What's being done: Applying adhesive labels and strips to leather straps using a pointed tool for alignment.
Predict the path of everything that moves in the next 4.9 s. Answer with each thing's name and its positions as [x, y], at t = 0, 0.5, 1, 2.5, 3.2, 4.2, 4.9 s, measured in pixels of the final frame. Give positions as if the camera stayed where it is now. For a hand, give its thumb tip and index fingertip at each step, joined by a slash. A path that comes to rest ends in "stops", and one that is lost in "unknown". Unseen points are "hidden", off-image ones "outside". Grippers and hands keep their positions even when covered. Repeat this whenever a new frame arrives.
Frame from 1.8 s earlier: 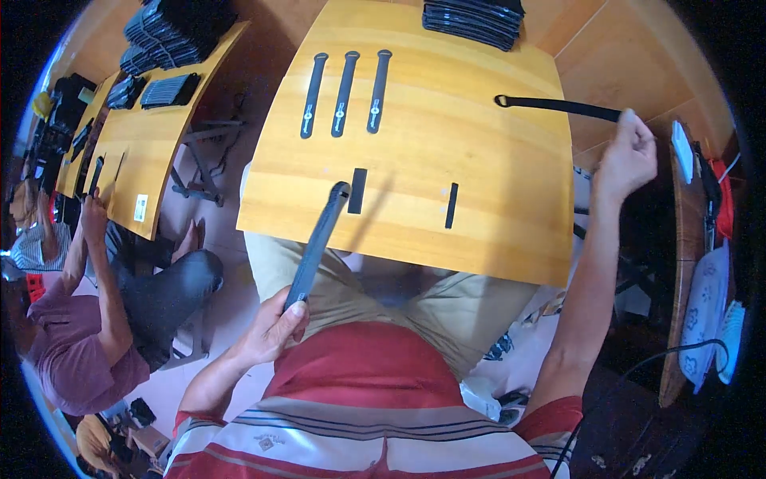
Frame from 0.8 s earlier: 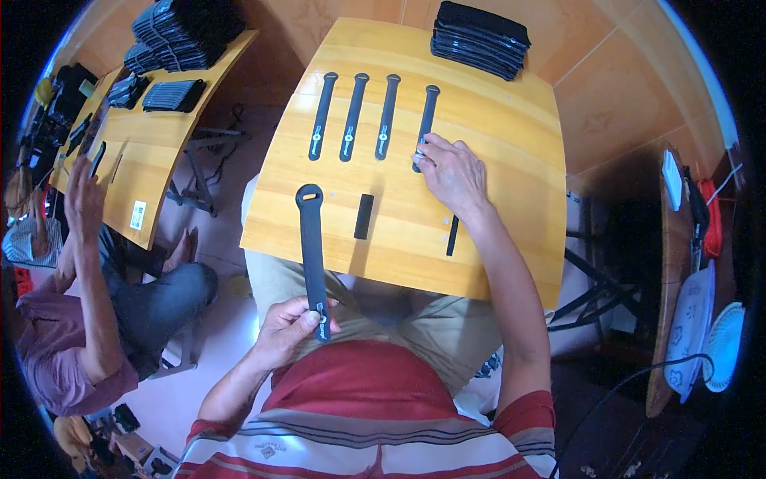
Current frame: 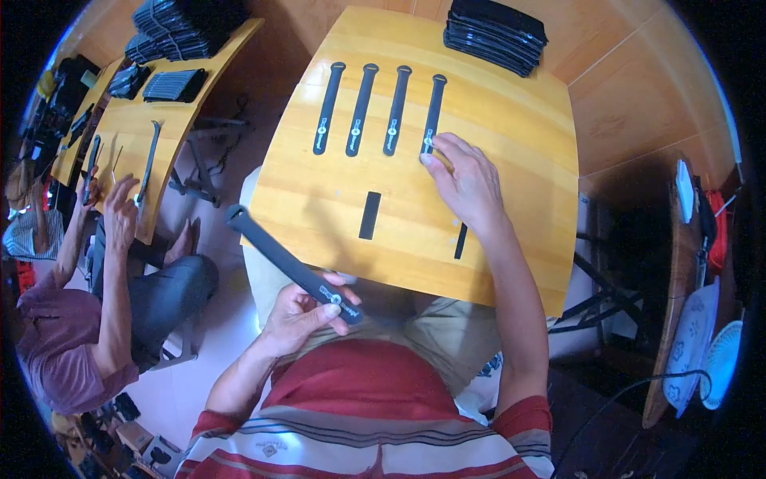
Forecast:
stack of black straps: [294, 268] [287, 251] [290, 252] [289, 293] [294, 257] [303, 290] [307, 279]
left hand: [334, 307]/[344, 281] [342, 278]/[341, 247] [348, 280]/[346, 249] [352, 277]/[341, 259] [352, 284]/[349, 261] [354, 344]/[357, 323] [352, 354]/[353, 326]
right hand: [433, 156]/[438, 144] [381, 291]/[372, 271] [386, 292]/[377, 270] [390, 293]/[378, 266] [381, 296]/[368, 276] [396, 338]/[366, 326] [361, 348]/[358, 340]

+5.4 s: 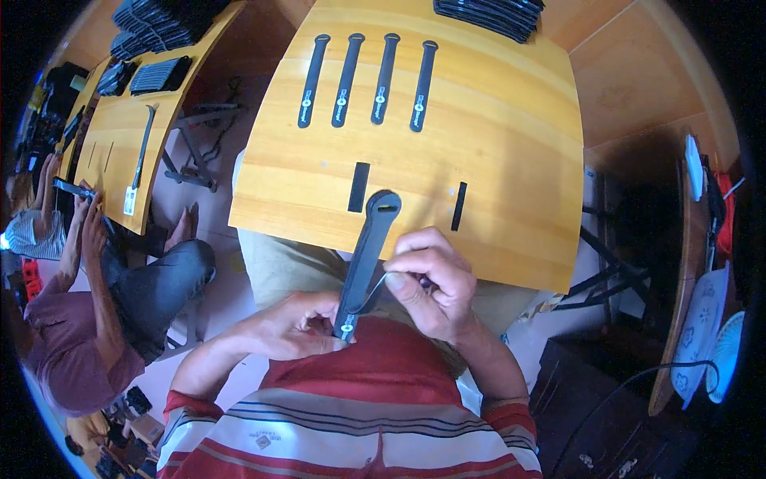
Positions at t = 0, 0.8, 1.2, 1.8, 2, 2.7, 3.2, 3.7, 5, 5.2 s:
stack of black straps: [363, 266] [312, 262] [291, 244] [309, 225] [309, 225] [270, 240] [264, 258] [262, 259] [262, 280] [268, 294]
black strap with logo: [373, 273] [579, 74] [474, 91] [462, 85] stops
left hand: [345, 348]/[354, 331] [311, 329]/[314, 327] [309, 310]/[322, 301] [278, 276]/[318, 276] [286, 280]/[322, 272] [321, 266]/[320, 233] [327, 281]/[321, 250] [331, 279]/[324, 250] [335, 280]/[326, 260] [338, 287]/[328, 269]
right hand: [391, 273]/[393, 266] [638, 104]/[640, 104] [478, 136]/[473, 130] [460, 133]/[459, 126] [456, 136]/[460, 128] [366, 282]/[359, 261] [362, 290]/[352, 275] stops

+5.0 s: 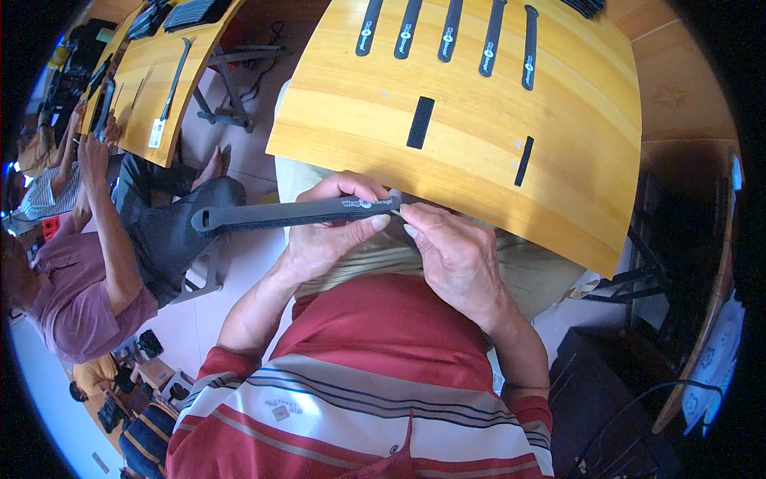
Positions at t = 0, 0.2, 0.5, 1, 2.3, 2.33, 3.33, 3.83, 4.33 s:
stack of black straps: [299, 213] [304, 229] [299, 244] [294, 263] [333, 170] [335, 170] [421, 222] [336, 194] [312, 179]
black strap with logo: hidden hidden hidden hidden hidden hidden [476, 228] [641, 88] [572, 58]
left hand: [383, 220]/[375, 197] [386, 228]/[378, 207] [389, 238]/[379, 223] [387, 260]/[376, 247] [391, 246]/[392, 235] [389, 250]/[391, 238] [374, 303]/[367, 295] [345, 291]/[343, 287] [362, 264]/[360, 235]
right hand: [416, 228]/[408, 209] [417, 234]/[410, 214] [418, 240]/[412, 222] [425, 254]/[412, 238] [421, 249]/[408, 229] [422, 252]/[408, 232] [528, 185]/[518, 193] [645, 109]/[647, 108] [556, 104]/[559, 102]

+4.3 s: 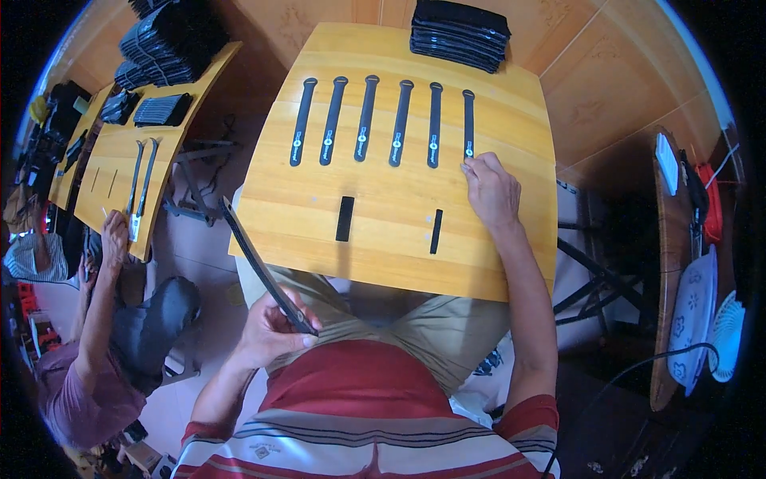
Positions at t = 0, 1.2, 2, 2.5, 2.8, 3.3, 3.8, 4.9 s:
stack of black straps: [266, 275] [254, 289] [255, 296] [257, 297] [258, 301] [260, 339] [254, 320] [297, 261]
left hand: [313, 337]/[308, 315] [327, 311]/[324, 294] [330, 311]/[328, 296] [332, 310]/[329, 296] [333, 311]/[329, 297] [330, 316]/[326, 309] [347, 326]/[343, 314] [334, 331]/[337, 324]
right hand: [465, 169]/[469, 165] [352, 310]/[347, 296] [352, 312]/[347, 299] [353, 310]/[348, 296] [356, 310]/[347, 295] [355, 316]/[349, 307] [351, 322]/[353, 319] [361, 324]/[347, 315]

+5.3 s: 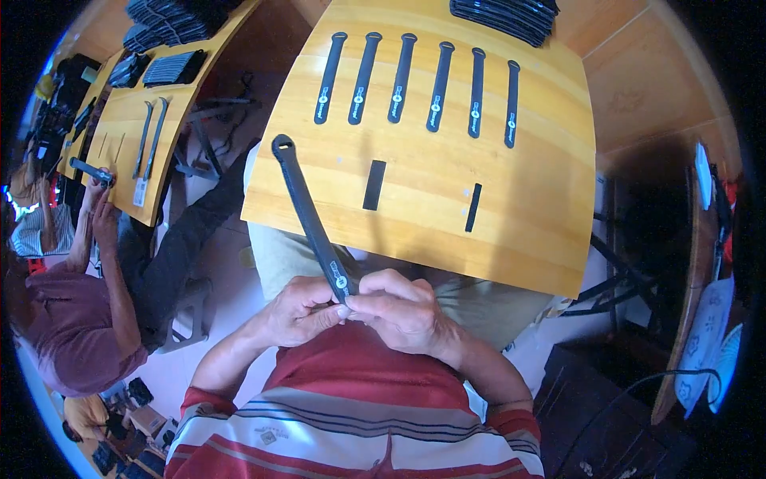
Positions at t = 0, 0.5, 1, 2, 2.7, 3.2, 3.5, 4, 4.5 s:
stack of black straps: [311, 224] [389, 289] [288, 241] [264, 238] [317, 239] [357, 217] [373, 209] [334, 198] [307, 209]
black strap with logo: hidden [522, 196] [557, 117] [545, 113] stops
left hand: [347, 314]/[352, 309] [327, 348]/[315, 341] [315, 330]/[310, 327] [347, 324]/[325, 309] [362, 318]/[349, 300] [380, 303]/[366, 292] [388, 291]/[373, 276] [374, 283]/[371, 272] [354, 283]/[356, 278]
right hand: [351, 319]/[352, 302] [595, 136]/[590, 134] [577, 149]/[578, 146] [536, 160]/[536, 152] [534, 160]/[536, 149] [537, 161]/[539, 148] [536, 163]/[539, 148] [530, 158]/[541, 146] [542, 156]/[551, 143]

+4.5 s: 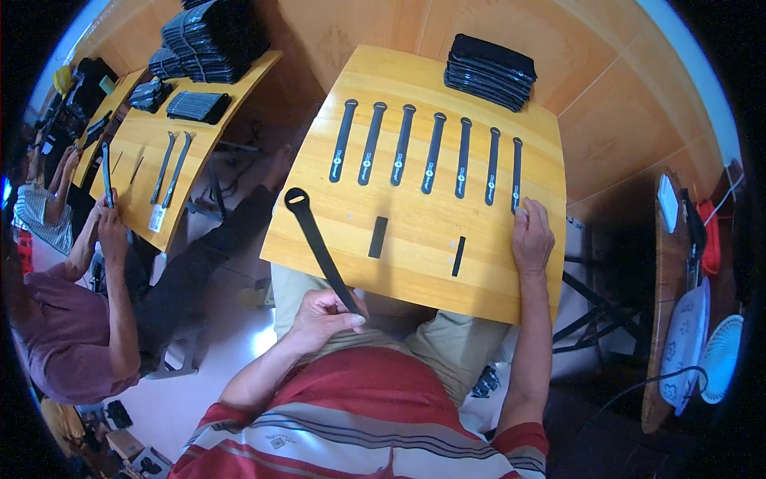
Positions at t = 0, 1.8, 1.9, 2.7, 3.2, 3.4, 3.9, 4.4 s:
stack of black straps: [322, 254] [278, 270] [278, 271] [277, 277] [291, 302] [286, 310] [314, 249] [312, 243]
left hand: [359, 318]/[361, 314] [352, 319]/[347, 308] [352, 318]/[345, 308] [357, 326]/[346, 316] [363, 328]/[355, 322] [367, 333]/[358, 325] [368, 309]/[365, 294] [371, 304]/[369, 294]
right hand: [518, 210]/[526, 199] [373, 328]/[368, 312] [373, 327]/[368, 312] [378, 330]/[372, 320] [381, 331]/[379, 329] [379, 330]/[375, 330] [378, 315]/[374, 301] [382, 308]/[378, 293]

